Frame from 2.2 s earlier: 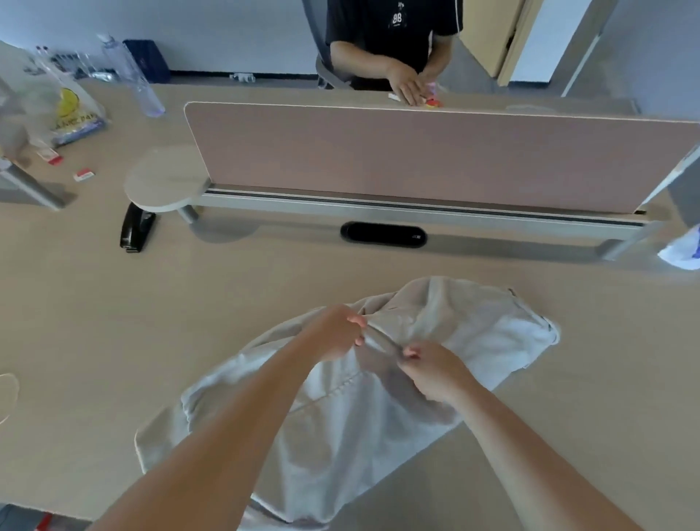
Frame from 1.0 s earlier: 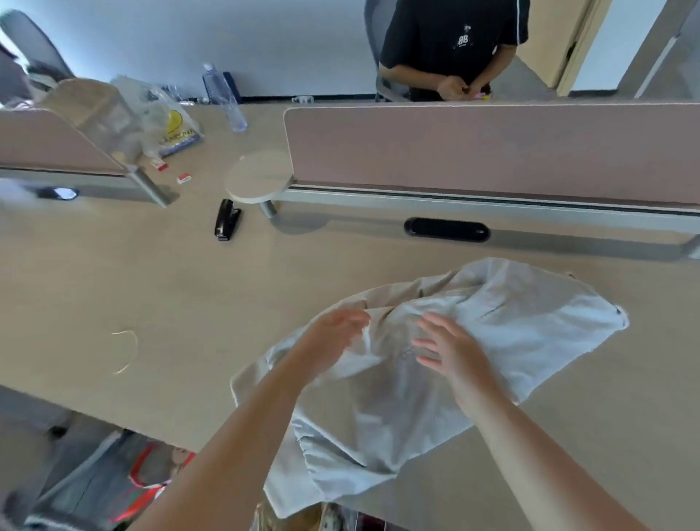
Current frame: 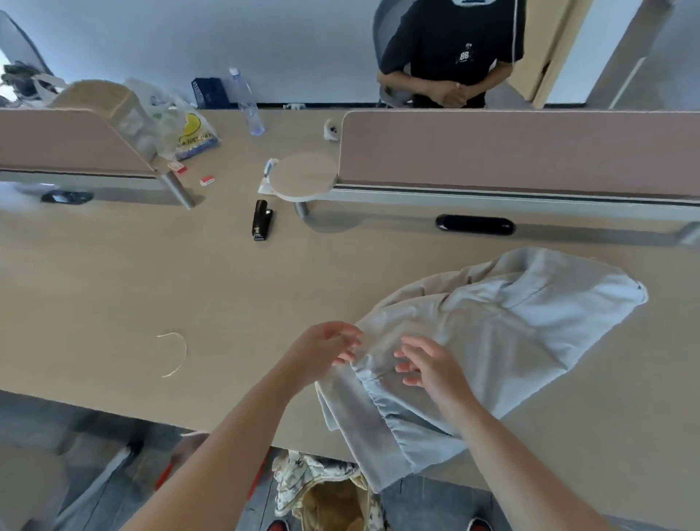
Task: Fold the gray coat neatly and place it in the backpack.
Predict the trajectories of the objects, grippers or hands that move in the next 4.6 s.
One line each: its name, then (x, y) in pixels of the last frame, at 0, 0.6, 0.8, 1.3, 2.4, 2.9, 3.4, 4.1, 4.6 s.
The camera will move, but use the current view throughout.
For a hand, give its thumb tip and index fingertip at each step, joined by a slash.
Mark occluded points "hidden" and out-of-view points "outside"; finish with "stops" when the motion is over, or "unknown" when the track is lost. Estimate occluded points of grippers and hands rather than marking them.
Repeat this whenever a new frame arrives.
light gray coat: (476, 345) (460, 353) (458, 351) (472, 368) (488, 386) (488, 368) (489, 362) (487, 367) (489, 370)
left hand: (348, 340)/(360, 340) (342, 381)/(356, 350) (348, 377)/(361, 345) (366, 419)/(380, 383) (382, 411)/(409, 425) (494, 329)/(464, 341) (482, 372)/(514, 384) (471, 379)/(485, 374) (419, 407)/(417, 362)
right hand: (405, 348)/(401, 342) (361, 420)/(400, 397) (364, 416)/(408, 397) (422, 486)/(462, 485) outside (551, 402)/(541, 413) (507, 390)/(517, 361) (524, 413)/(532, 401) (493, 473)/(539, 471)

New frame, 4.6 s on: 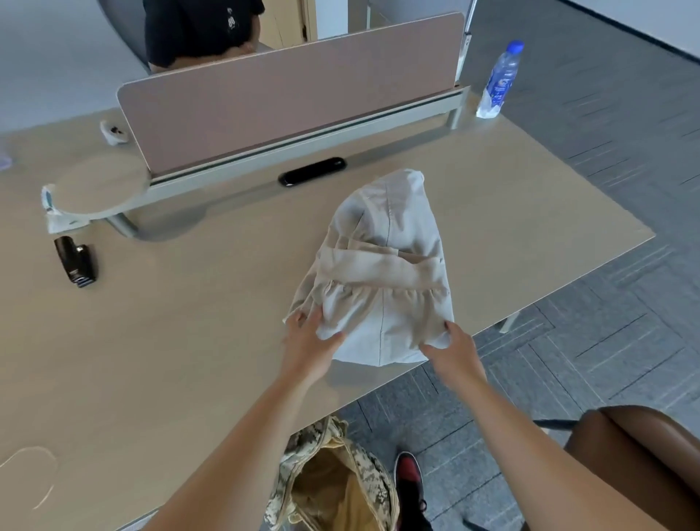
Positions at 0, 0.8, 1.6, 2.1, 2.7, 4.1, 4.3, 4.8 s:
light gray coat: (381, 279) (382, 296) (388, 273) (380, 252) (367, 268) (366, 260) (366, 268) (365, 268)
left hand: (344, 330)/(324, 298) (315, 323)/(311, 334) (358, 202)/(368, 195) (376, 203)/(375, 211) (337, 230)/(350, 223) (330, 227)/(336, 217) (328, 235)/(332, 241) (334, 238)/(339, 237)
right hand: (419, 341)/(445, 321) (463, 327)/(464, 323) (444, 224)/(446, 217) (390, 209)/(383, 198) (380, 233)/(376, 220) (368, 226)/(359, 222) (364, 233)/(354, 228) (361, 237)/(354, 231)

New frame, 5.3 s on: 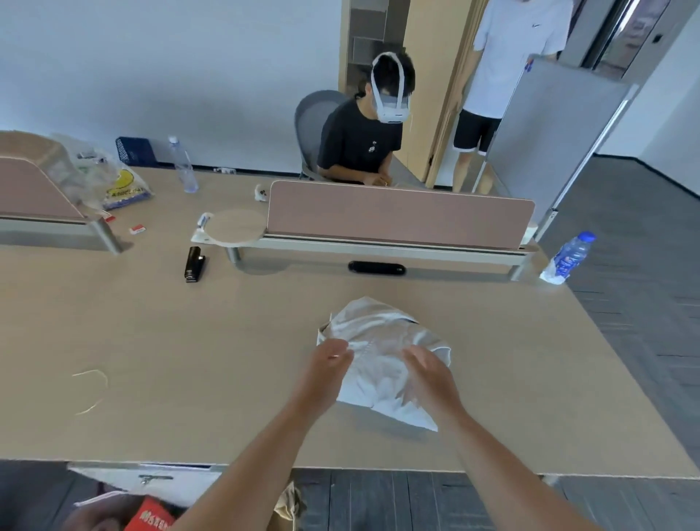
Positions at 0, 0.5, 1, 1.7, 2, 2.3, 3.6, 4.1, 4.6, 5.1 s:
light gray coat: (381, 361) (381, 361) (384, 358) (382, 353) (383, 357) (373, 344) outside outside outside outside
left hand: (348, 354)/(351, 351) (376, 348)/(366, 339) (385, 354)/(369, 347) (367, 343)/(328, 345) (373, 347)/(331, 344) (357, 340)/(329, 328) outside/(174, 451) outside outside outside
right hand: (403, 351)/(400, 352) (423, 336)/(423, 321) (386, 333)/(384, 321) (384, 321)/(398, 307) (391, 325)/(394, 315) (388, 314)/(391, 302) outside/(358, 514) outside outside outside

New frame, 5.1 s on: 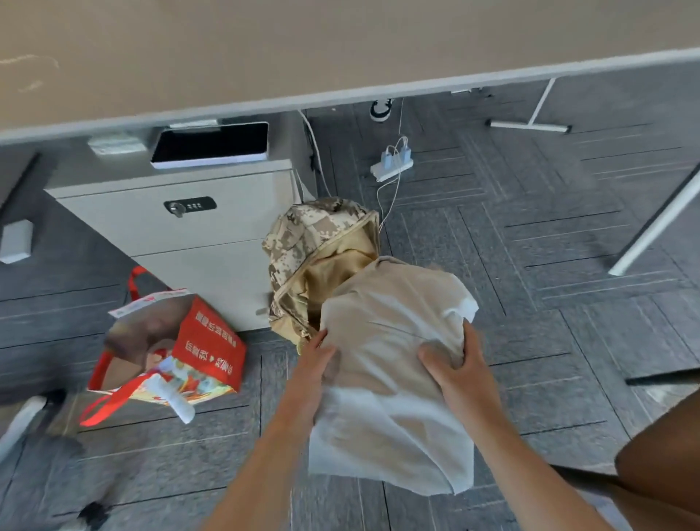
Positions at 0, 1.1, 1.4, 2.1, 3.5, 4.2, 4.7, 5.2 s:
light gray coat: (392, 378) (343, 353) (345, 348) (347, 344) (352, 330) (346, 329) (347, 338) (348, 334)
left hand: (342, 342)/(333, 326) (325, 349)/(311, 323) (331, 338)/(310, 314) (335, 333)/(334, 321) (366, 344)/(367, 329) (363, 364)/(354, 332) (345, 350)/(339, 338) (342, 354)/(332, 335)
right hand: (419, 345)/(457, 311) (353, 327)/(370, 293) (351, 327)/(358, 291) (355, 323)/(350, 301) (378, 331)/(371, 321) (369, 347)/(365, 326) (361, 334)/(353, 327) (362, 339)/(358, 324)

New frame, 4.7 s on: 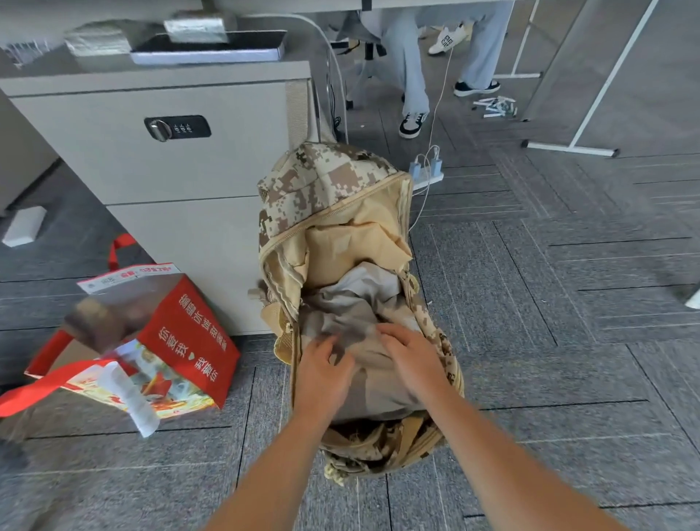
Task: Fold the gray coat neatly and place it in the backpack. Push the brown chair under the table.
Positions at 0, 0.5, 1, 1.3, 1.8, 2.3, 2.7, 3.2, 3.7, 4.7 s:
left hand: (357, 350)/(351, 337) (353, 358)/(342, 334) (369, 346)/(367, 326) (436, 199)/(432, 202) unknown
right hand: (380, 332)/(371, 324) (381, 341)/(376, 323) (390, 332)/(384, 320) (522, 183)/(497, 179) unknown

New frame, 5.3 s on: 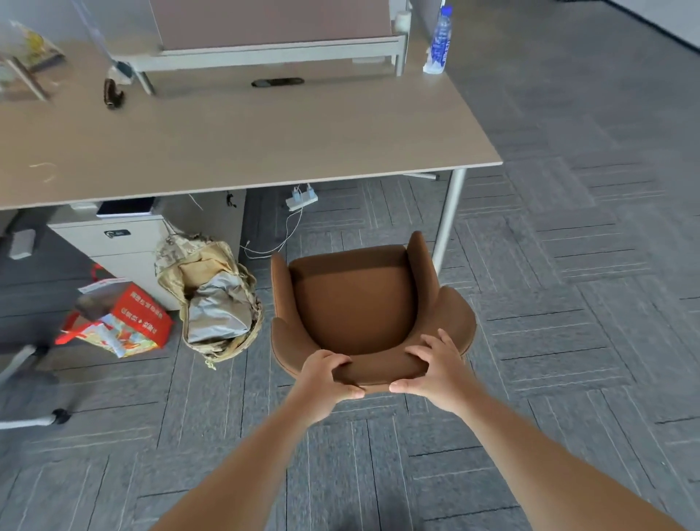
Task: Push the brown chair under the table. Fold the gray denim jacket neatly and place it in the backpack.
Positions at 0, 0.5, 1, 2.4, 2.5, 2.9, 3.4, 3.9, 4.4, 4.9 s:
brown armchair: (363, 312) (354, 267) (348, 230) (341, 209) (341, 209) (343, 211) (343, 211) (343, 211) (343, 211) hidden
left hand: (363, 387)/(352, 357) (347, 313)/(339, 292) (335, 248)/(329, 233) (323, 186)/(306, 170) (323, 183)/(305, 169) (307, 138)/(300, 135) (287, 85)/(284, 83) (209, 112)/(194, 116) unknown
right hand: (390, 384)/(404, 346) (370, 308)/(384, 283) (354, 240)/(368, 228) (337, 183)/(364, 160) (337, 184)/(362, 162) (342, 136)/(363, 133) (327, 89)/(340, 85) (260, 96)/(269, 101) outside unknown

